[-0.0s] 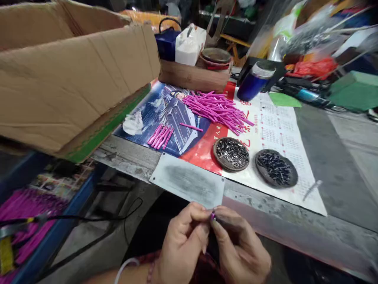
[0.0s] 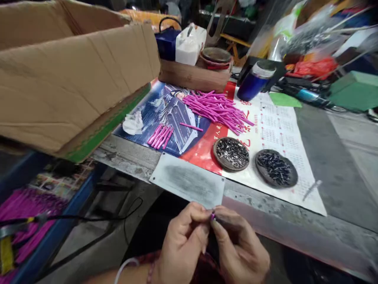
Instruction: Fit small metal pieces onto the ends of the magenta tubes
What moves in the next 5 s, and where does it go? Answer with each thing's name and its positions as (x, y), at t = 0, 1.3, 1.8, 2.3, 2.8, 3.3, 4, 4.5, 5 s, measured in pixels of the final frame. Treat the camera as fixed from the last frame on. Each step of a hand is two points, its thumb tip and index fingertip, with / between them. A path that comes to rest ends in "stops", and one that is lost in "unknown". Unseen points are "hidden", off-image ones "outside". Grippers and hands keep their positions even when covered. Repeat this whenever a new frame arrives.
magenta tube with metal tip: (212, 216) hidden hidden (217, 230) hidden hidden (210, 221) stops

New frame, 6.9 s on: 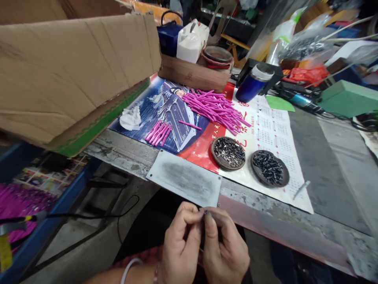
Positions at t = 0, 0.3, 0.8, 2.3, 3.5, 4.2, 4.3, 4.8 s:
magenta tube with metal tip: (205, 213) hidden hidden (206, 218) (220, 232) (210, 223) (209, 222) (204, 220)
left hand: (198, 219)/(205, 224) (199, 221)/(207, 229) (200, 232)/(208, 238) (197, 225)/(204, 229) (211, 234)/(219, 240) (199, 228)/(206, 238) (198, 227)/(205, 237) (194, 227)/(201, 233)
right hand: (209, 217)/(202, 217) (210, 215)/(201, 223) (211, 224)/(205, 231) (208, 224)/(200, 217) (220, 236)/(216, 239) (209, 226)/(205, 228) (208, 226)/(204, 225) (205, 225)/(198, 215)

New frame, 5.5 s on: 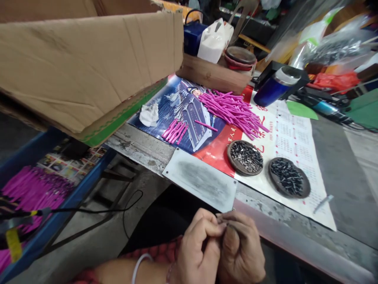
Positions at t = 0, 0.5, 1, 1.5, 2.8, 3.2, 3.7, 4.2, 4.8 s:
magenta tube with metal tip: (225, 225) (226, 228) (226, 228) (233, 233) (233, 237) hidden hidden hidden (233, 232)
left hand: (214, 232)/(220, 243) (216, 232)/(223, 240) (216, 230)/(224, 235) (226, 235)/(233, 241) (225, 235)/(238, 222) (226, 240)/(241, 224) (229, 241)/(243, 225) (226, 236)/(239, 222) (224, 230)/(236, 218)
right hand: (228, 225)/(219, 229) (230, 225)/(220, 242) (232, 223)/(227, 239) (245, 228)/(234, 252) (251, 233)/(238, 237) (240, 232)/(238, 244) (239, 229)/(242, 246) (236, 229)/(235, 239) (238, 225)/(241, 244)

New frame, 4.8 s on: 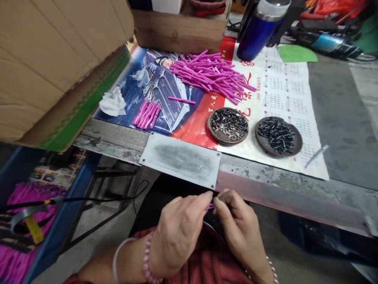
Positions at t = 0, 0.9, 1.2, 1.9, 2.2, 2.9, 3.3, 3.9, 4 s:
magenta tube with metal tip: (210, 207) (210, 204) (209, 205) hidden hidden (202, 174) (197, 195) hidden hidden
left hand: (201, 206)/(209, 194) (199, 204)/(212, 208) (200, 206)/(210, 211) (194, 167)/(203, 172) (175, 163)/(186, 168) (196, 174)/(206, 174) (191, 195)/(201, 184) (190, 211)/(200, 201) (191, 215)/(201, 204)
right hand: (217, 198)/(221, 215) (208, 202)/(207, 213) (207, 203)/(201, 224) (211, 195)/(207, 188) (208, 201)/(199, 192) (208, 208)/(208, 217) (214, 199)/(209, 202) (204, 202)/(205, 213) (204, 201)/(205, 213)

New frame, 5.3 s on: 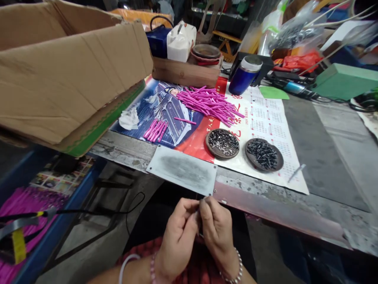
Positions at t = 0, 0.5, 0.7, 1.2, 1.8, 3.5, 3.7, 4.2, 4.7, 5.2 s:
magenta tube with metal tip: hidden (201, 213) (200, 214) (198, 212) (186, 193) (139, 172) (140, 172) (141, 173) (143, 172) (136, 153)
crumpled white tissue: (129, 118) (129, 118) (129, 118) (129, 118) (129, 118) (114, 121) (116, 123) (116, 124) (116, 123) (94, 118)
left hand: (197, 211)/(203, 208) (196, 218)/(204, 216) (193, 216)/(199, 219) (194, 214)/(198, 215) (182, 195)/(189, 194) (135, 175)/(142, 175) (136, 174)/(143, 174) (138, 175)/(145, 174) (139, 175)/(147, 175) (131, 157)/(139, 152)
right hand: (201, 203)/(200, 219) (218, 201)/(206, 215) (208, 204)/(204, 211) (204, 205)/(204, 214) (221, 190)/(213, 199) (121, 130)/(123, 123) (117, 125)/(122, 117) (123, 131)/(125, 124) (121, 128)/(124, 122) (136, 99)/(155, 125)

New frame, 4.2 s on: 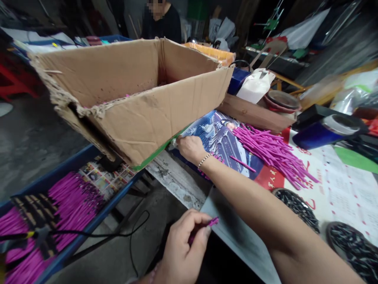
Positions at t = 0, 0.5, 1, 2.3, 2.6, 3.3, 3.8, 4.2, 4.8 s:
magenta tube with metal tip: (210, 224) (210, 222) (209, 196) hidden hidden hidden hidden hidden hidden
crumpled white tissue: (175, 142) (176, 141) (182, 146) (185, 145) outside outside outside outside outside
left hand: (206, 226)/(215, 228) (205, 224)/(214, 227) (202, 199)/(212, 196) (188, 149)/(185, 147) (249, 267)/(253, 274) (246, 280)/outside (235, 264)/(234, 278) (232, 277)/(243, 265) (222, 255)/(230, 250)
right hand: (177, 150)/(180, 143) (177, 147)/(180, 141) (237, 144)/(242, 174) outside (263, 283)/(248, 250) (262, 267)/outside (241, 271)/outside (236, 275)/outside (254, 275)/(237, 262)

